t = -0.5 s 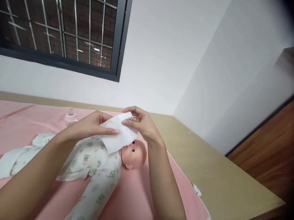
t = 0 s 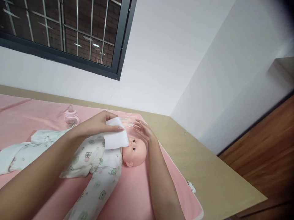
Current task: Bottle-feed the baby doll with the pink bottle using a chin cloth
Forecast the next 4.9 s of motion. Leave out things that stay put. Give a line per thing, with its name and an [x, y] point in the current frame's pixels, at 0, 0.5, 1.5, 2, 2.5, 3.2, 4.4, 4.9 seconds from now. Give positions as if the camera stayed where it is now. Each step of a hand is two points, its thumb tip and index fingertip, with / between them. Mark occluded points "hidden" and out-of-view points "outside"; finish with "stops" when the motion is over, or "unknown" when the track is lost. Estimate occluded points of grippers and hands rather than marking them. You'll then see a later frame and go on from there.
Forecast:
white cloth: [116, 134] [120, 148] [119, 148] [119, 144] [120, 142] [123, 142] [120, 145] [122, 148]
left hand: [123, 130]/[117, 131] [128, 143]/[121, 142] [123, 143]/[118, 142] [122, 139]/[123, 138] [122, 135]/[127, 137] [123, 138]/[128, 143] [121, 139]/[122, 140] [124, 145]/[119, 144]
right hand: [139, 122]/[137, 120] [138, 128]/[135, 127] [137, 129]/[135, 128] stops

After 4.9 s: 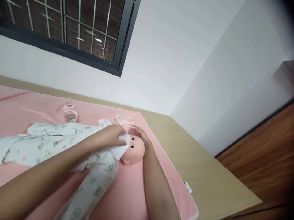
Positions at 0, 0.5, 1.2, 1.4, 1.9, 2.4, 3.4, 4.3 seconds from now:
white cloth: [120, 145] [119, 145] [117, 142] [118, 142] [119, 141] [120, 145] [120, 121] [133, 120]
left hand: [122, 142]/[117, 141] [120, 140]/[118, 141] [120, 135]/[121, 137] [120, 135]/[122, 137] [122, 133]/[126, 134] [126, 139]/[126, 140] [121, 129]/[123, 114] unknown
right hand: [134, 127]/[133, 126] [135, 127]/[133, 126] [134, 128]/[133, 126] [134, 127]/[133, 126] [134, 127]/[133, 126] [134, 128]/[133, 126] [135, 120]/[133, 118] [137, 119]/[135, 116]

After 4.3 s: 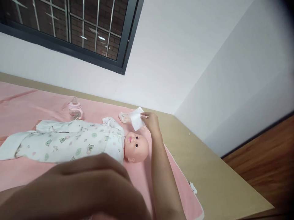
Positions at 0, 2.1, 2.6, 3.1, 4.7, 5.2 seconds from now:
white cloth: [137, 119] [128, 116] stops
pink baby bottle: [75, 109] [75, 109] [75, 109] [75, 109] [75, 108] [84, 102]
clear bottle cap: hidden hidden hidden [145, 121] [143, 128] [145, 122]
right hand: [141, 117]/[140, 114] [134, 118]/[133, 113] [137, 115]/[136, 108] [145, 120]/[145, 117] [141, 130]/[147, 124] [141, 123]/[147, 118]

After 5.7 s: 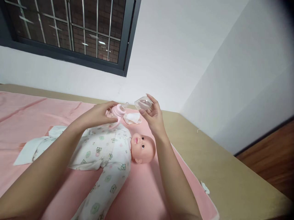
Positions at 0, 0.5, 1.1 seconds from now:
pink baby bottle: [117, 113] [122, 119] [124, 117]
clear bottle cap: [143, 103] [131, 109] [131, 101]
left hand: [116, 118]/[122, 108] [124, 124]/[127, 105] [128, 119]/[124, 98]
right hand: [141, 109]/[147, 94] [127, 119]/[130, 98] [124, 125]/[129, 102]

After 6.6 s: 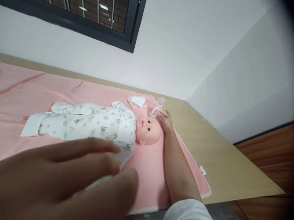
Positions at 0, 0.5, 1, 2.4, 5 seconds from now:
pink baby bottle: [155, 111] [156, 110] [160, 96] [131, 99] [86, 97]
clear bottle cap: [161, 102] [160, 102] [168, 87] [139, 82] [157, 115]
right hand: [158, 115]/[166, 110] [154, 112]/[162, 105] [157, 100]/[166, 92] [140, 106]/[150, 76] [162, 110]/[164, 109]

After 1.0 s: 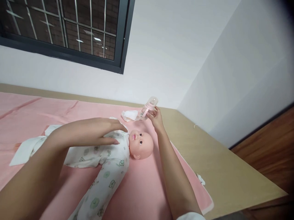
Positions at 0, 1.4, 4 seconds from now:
pink baby bottle: [147, 109] [118, 117] [79, 117]
clear bottle cap: [153, 101] [125, 102] [150, 127]
left hand: [116, 142]/[124, 135] [122, 123]/[124, 103] [90, 103]/[80, 82]
right hand: [146, 113]/[153, 105] [126, 122]/[133, 97] [153, 122]/[155, 120]

